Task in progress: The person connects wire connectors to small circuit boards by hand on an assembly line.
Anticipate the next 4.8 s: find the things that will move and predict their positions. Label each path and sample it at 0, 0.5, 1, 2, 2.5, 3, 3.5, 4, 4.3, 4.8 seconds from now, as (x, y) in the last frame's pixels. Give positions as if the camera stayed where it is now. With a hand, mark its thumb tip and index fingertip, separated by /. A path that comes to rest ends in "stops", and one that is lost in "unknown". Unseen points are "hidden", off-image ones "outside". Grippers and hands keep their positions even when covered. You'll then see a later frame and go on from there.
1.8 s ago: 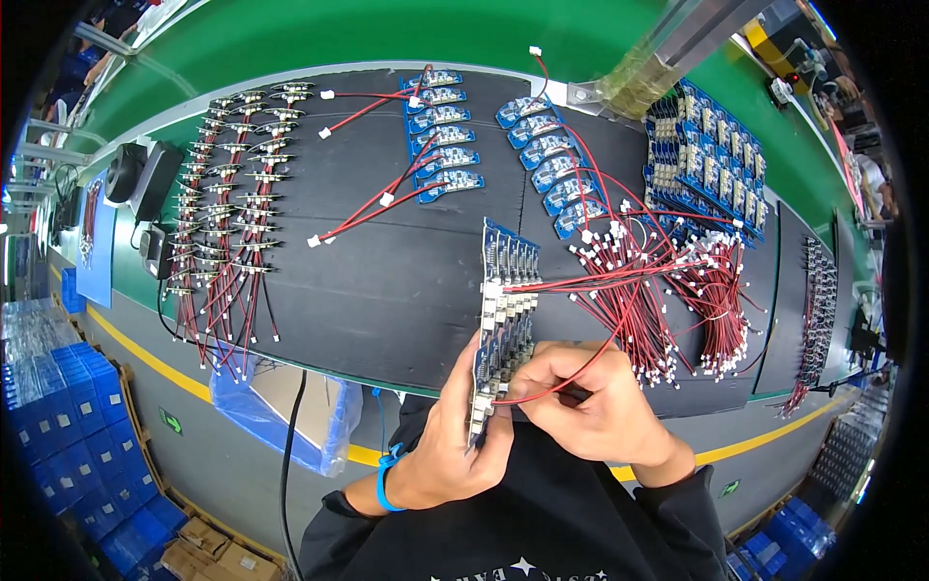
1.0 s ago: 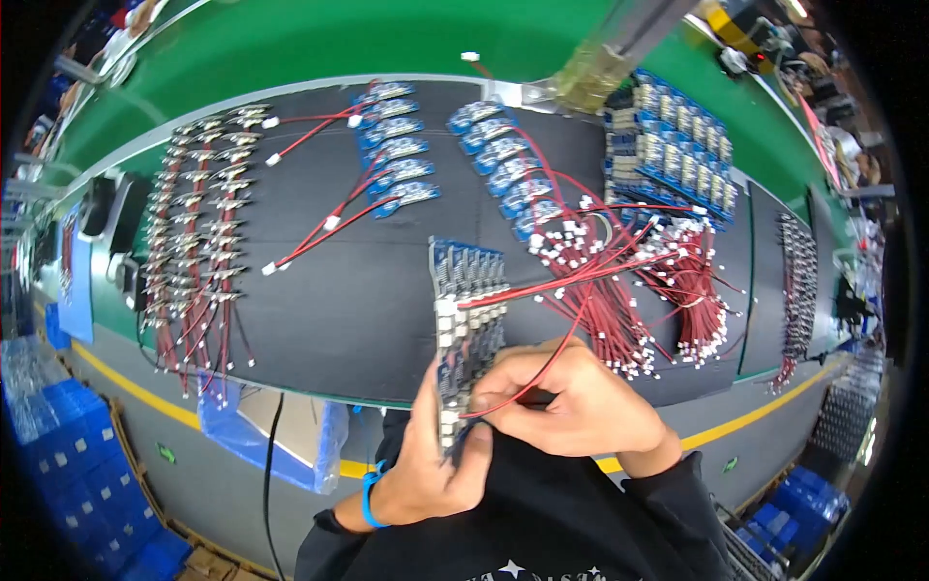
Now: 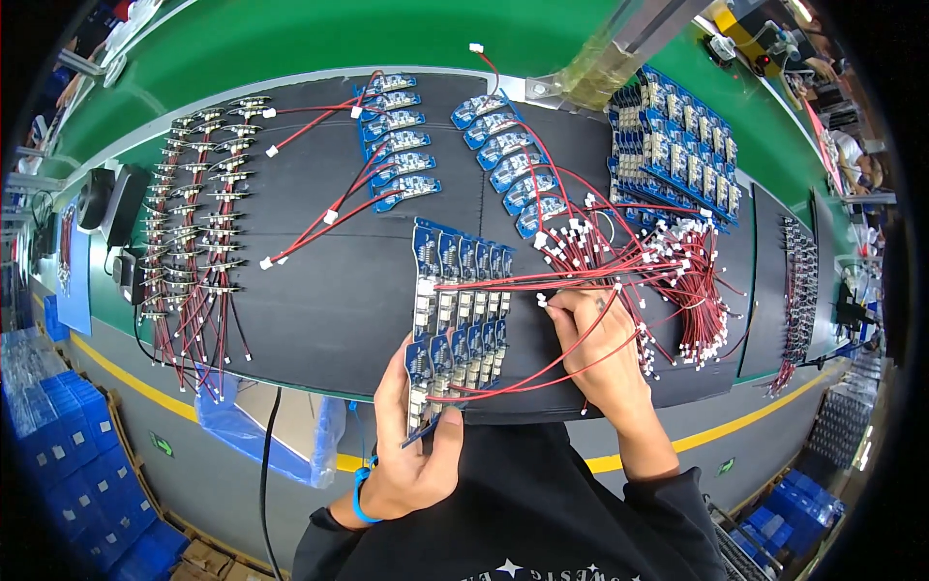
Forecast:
blue circuit board panel: (457, 322) (454, 322) (457, 322) (463, 321) (472, 325) (479, 322) (452, 315) (456, 316) (458, 318) (470, 321)
red wire with white connectors: (592, 356) (585, 355) (561, 372) (532, 382) (538, 381) (541, 366) (558, 356) (560, 364) (559, 363) hidden
red wire with white connectors: hidden hidden hidden hidden hidden hidden (558, 370) (608, 419) (554, 381) (543, 356)
right hand: (555, 314)/(563, 304) (545, 347)/(540, 330) (512, 382)/(501, 360) (493, 388)/(496, 376) (501, 392)/(505, 380) (491, 390)/(500, 386) (531, 369)/(515, 341) (571, 434)/(572, 386) (520, 406)/(513, 392) (506, 382)/(507, 379)

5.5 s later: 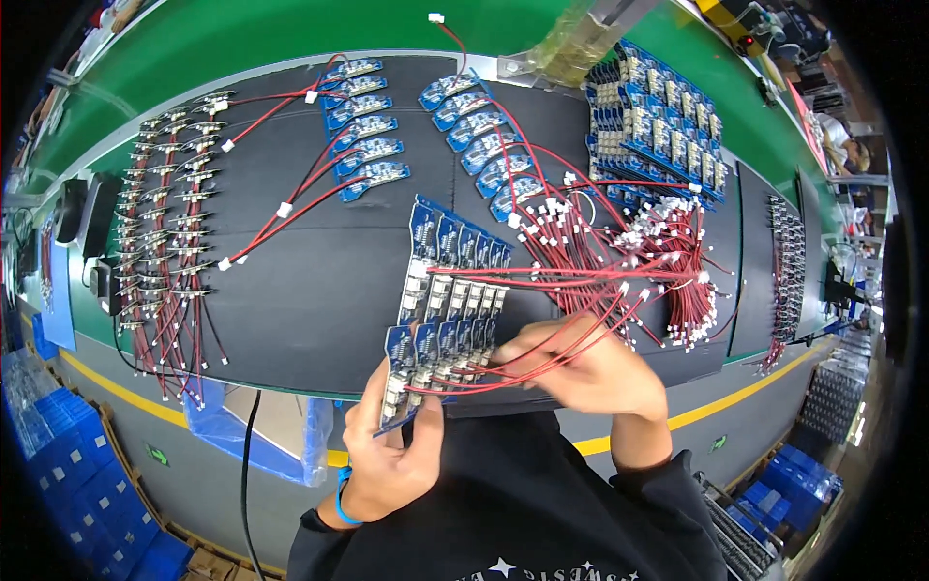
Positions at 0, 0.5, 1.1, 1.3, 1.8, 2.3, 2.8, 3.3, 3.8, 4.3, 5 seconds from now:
blue circuit board panel: (449, 312) (418, 307) (429, 310) (436, 314) (444, 313) (463, 318) (450, 308) (453, 306) (389, 312) (400, 314) (392, 312)
red wire with white connectors: (559, 353) (562, 378) (570, 374) (575, 378) (572, 381) (583, 382) (577, 374) (577, 366) (548, 350) (555, 354) hidden
red wire with white connectors: hidden (582, 312) (555, 346) (553, 347) (550, 357) (553, 366) (544, 361) (546, 358) (512, 333) (523, 338) (524, 338)
left hand: (431, 404)/(403, 348) (401, 392)/(374, 339) (434, 403)/(414, 353) (437, 403)/(419, 353) (442, 402)/(427, 353) (450, 406)/(441, 346) (450, 404)/(431, 343) (456, 396)/(436, 344) (420, 397)/(380, 344) (431, 399)/(399, 354) (421, 397)/(366, 343)
right hand: (518, 365)/(502, 361) (557, 317)/(571, 312) (506, 372)/(508, 359) (500, 377)/(498, 364) (499, 377)/(498, 360) (499, 378)/(507, 370) (487, 372)/(493, 366) (479, 359)/(489, 360) (555, 297)/(562, 290) (561, 304)/(567, 296) (570, 270)/(579, 266)

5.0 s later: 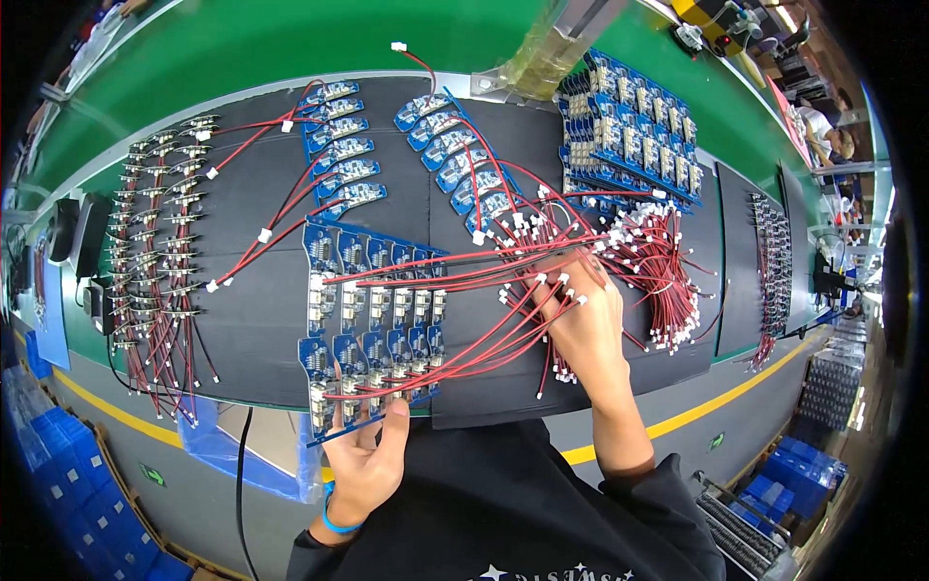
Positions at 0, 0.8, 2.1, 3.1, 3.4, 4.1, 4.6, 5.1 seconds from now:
blue circuit board panel: (372, 328) (374, 328) (381, 341) (385, 346) (449, 370) (401, 375) (488, 356) (518, 357)
strip of blue circuit boards: hidden hidden hidden hidden hidden (537, 367) (572, 366) (569, 373)
red wire with white connectors: (552, 298) (497, 425) (493, 431) hidden hidden hidden hidden hidden
left hand: (403, 410)/(348, 360) (404, 403)/(387, 373) (411, 411)/(388, 378) (360, 439)/(351, 358) (401, 381)/(425, 350) (352, 324)/(409, 343) (478, 334)/(488, 309) (519, 350)/(522, 325)
right hand: (545, 280)/(553, 275) (480, 380)/(476, 371) (452, 382)/(456, 379) (556, 316)/(526, 297) (514, 299)/(507, 327) (562, 313)/(544, 331) (597, 318)/(576, 315) (587, 333)/(569, 325)

